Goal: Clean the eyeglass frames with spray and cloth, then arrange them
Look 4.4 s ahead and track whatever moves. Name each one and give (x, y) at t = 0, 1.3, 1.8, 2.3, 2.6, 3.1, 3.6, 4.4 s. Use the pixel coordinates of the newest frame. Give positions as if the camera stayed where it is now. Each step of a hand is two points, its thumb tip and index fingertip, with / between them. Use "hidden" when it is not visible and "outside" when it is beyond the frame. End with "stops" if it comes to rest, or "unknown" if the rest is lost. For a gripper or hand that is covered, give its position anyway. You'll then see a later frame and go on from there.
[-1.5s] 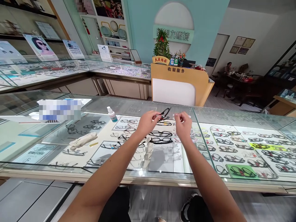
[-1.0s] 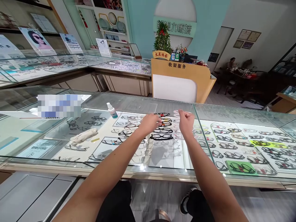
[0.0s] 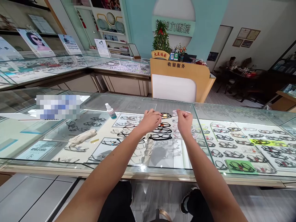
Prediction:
black eyeglasses with yellow tag: (165, 116) (164, 111) (163, 107) (166, 113) (163, 110) (155, 103) (166, 108) (172, 109)
left hand: (162, 118)/(162, 123) (165, 113)/(164, 113) (160, 110)/(159, 112) (166, 116)/(165, 115) (163, 111)/(162, 110) (155, 105)/(155, 104) (165, 115)/(165, 113) (119, 102)/(111, 101)
right hand: (178, 110)/(185, 120) (165, 115)/(167, 116) (181, 107)/(179, 107) (169, 112)/(170, 114) (175, 111)/(176, 109) (174, 111)/(178, 106) (162, 117)/(162, 111) (168, 113)/(168, 111)

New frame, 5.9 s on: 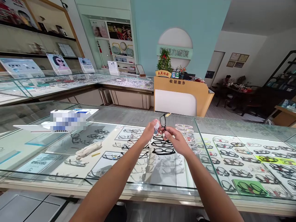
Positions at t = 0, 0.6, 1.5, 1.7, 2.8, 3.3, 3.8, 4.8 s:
black eyeglasses with yellow tag: (163, 125) (173, 121) (173, 122) (173, 122) (173, 123) (173, 122) (169, 123) (164, 127)
small spray bottle: (156, 126) (158, 126) hidden hidden (123, 124) stops
beige cleaning cloth: (89, 150) (89, 150) (89, 150) (89, 150) (101, 137) (154, 126) (161, 126) (158, 126)
right hand: (165, 132)/(160, 132) (174, 124)/(169, 124) (173, 125)/(170, 125) (173, 126)/(170, 125) (172, 127)/(169, 126) (174, 125)/(170, 125) (170, 128)/(165, 129) (165, 132)/(162, 135)

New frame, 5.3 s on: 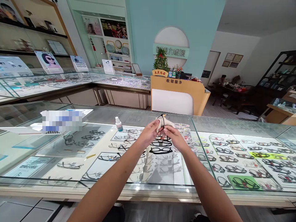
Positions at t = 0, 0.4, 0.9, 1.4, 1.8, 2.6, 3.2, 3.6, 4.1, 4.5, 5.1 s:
black eyeglasses with yellow tag: (162, 124) (162, 125) (160, 126) (161, 127) (164, 125) (168, 123) (168, 124) (168, 123) (168, 123) (172, 121) (175, 120)
beige cleaning cloth: (163, 123) (163, 124) (161, 125) (161, 124) (158, 125) (166, 133) (165, 134) (164, 134) (164, 133) (165, 129) (149, 123)
left hand: (160, 121)/(160, 126) (163, 123)/(159, 126) (159, 119)/(159, 127) (162, 123)/(160, 126) (156, 117)/(159, 123) (165, 125)/(168, 127) (165, 125)/(167, 128) (166, 125)/(168, 126) (166, 125)/(167, 126) (166, 126)/(168, 128) (158, 120)/(151, 127)
right hand: (163, 129)/(160, 132) (162, 130)/(159, 134) (161, 131)/(156, 136) (162, 130)/(158, 136) (167, 126)/(161, 130) (168, 126)/(166, 132) (168, 126)/(167, 135) (167, 126)/(168, 136) (167, 125)/(167, 133) (173, 123)/(170, 129) (178, 122)/(173, 125)

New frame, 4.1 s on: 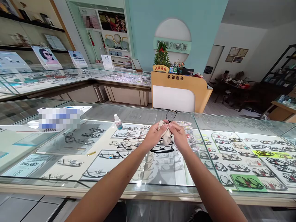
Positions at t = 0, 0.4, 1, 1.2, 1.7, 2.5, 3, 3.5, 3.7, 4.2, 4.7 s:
black eyeglasses with yellow tag: (169, 121) (174, 120) (177, 118) (172, 118) (168, 124) (166, 117) (169, 89) (172, 80) (172, 82) stops
beige cleaning cloth: (165, 133) (167, 128) (150, 121) (152, 122) (157, 126) (148, 123) (145, 97) (146, 88) stops
left hand: (167, 124)/(169, 124) (168, 124)/(169, 127) (159, 118)/(151, 126) (163, 123)/(158, 115) (167, 129)/(164, 116) (161, 120)/(152, 110) (163, 96)/(148, 81) (165, 86)/(149, 72) (166, 87)/(150, 75) (168, 88)/(150, 74) (168, 87)/(150, 72)
right hand: (169, 124)/(168, 132) (175, 121)/(172, 127) (180, 120)/(175, 124) (177, 123)/(173, 126) (174, 126)/(172, 130) (174, 124)/(180, 114) (181, 100)/(189, 88) (185, 89)/(193, 77) (184, 90)/(189, 80) (184, 91)/(186, 82) (184, 91)/(188, 81)

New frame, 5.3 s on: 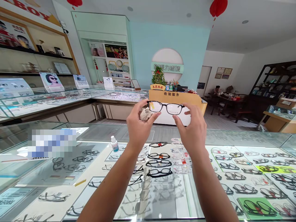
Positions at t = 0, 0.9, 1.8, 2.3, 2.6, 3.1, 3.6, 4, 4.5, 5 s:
black eyeglasses with yellow tag: (165, 108) (167, 108) (168, 109) (167, 109) (170, 114) (173, 118) (173, 118) (171, 114) (165, 125) (163, 146)
beige cleaning cloth: (146, 114) (148, 120) (147, 116) (147, 115) (151, 118) (154, 121) (153, 120) (158, 122) (158, 124) hidden
left hand: (160, 112)/(148, 101) (163, 115)/(149, 103) (163, 114)/(151, 101) (164, 114)/(152, 101) (167, 118)/(158, 103) (170, 122)/(164, 106) (168, 121)/(160, 104) (172, 120)/(169, 121) (165, 128)/(162, 130) (160, 149)/(161, 146)
right hand: (176, 114)/(181, 104) (177, 114)/(181, 102) (187, 109)/(183, 107) (187, 109)/(182, 108) (183, 113)/(181, 109) (177, 118)/(174, 119) (176, 117)/(175, 119) (173, 117)/(171, 116) (174, 118)/(179, 127) (173, 119)/(187, 130)

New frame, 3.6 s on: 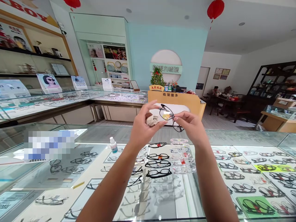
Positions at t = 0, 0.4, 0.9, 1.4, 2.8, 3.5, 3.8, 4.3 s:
black eyeglasses with red tag: (158, 145) (158, 145) (158, 145) hidden (165, 119) (166, 117) stops
black eyeglasses with yellow tag: (172, 118) (169, 115) (164, 126) (162, 147) (159, 149) stops
beige cleaning cloth: (152, 120) (156, 122) (156, 124) hidden (155, 124) (153, 120) stops
left hand: (167, 121)/(159, 105) (171, 121)/(167, 121) (164, 128)/(161, 131) (159, 150)/(160, 147) (164, 122)/(164, 121) (166, 120)/(161, 120) (165, 120)/(159, 119) (161, 119)/(158, 119)
right hand: (174, 117)/(173, 119) (171, 118)/(170, 117) (172, 119)/(177, 127) (172, 119)/(185, 130) (170, 120)/(174, 128) (169, 120)/(170, 124) (172, 119)/(172, 123) (184, 112)/(183, 107)

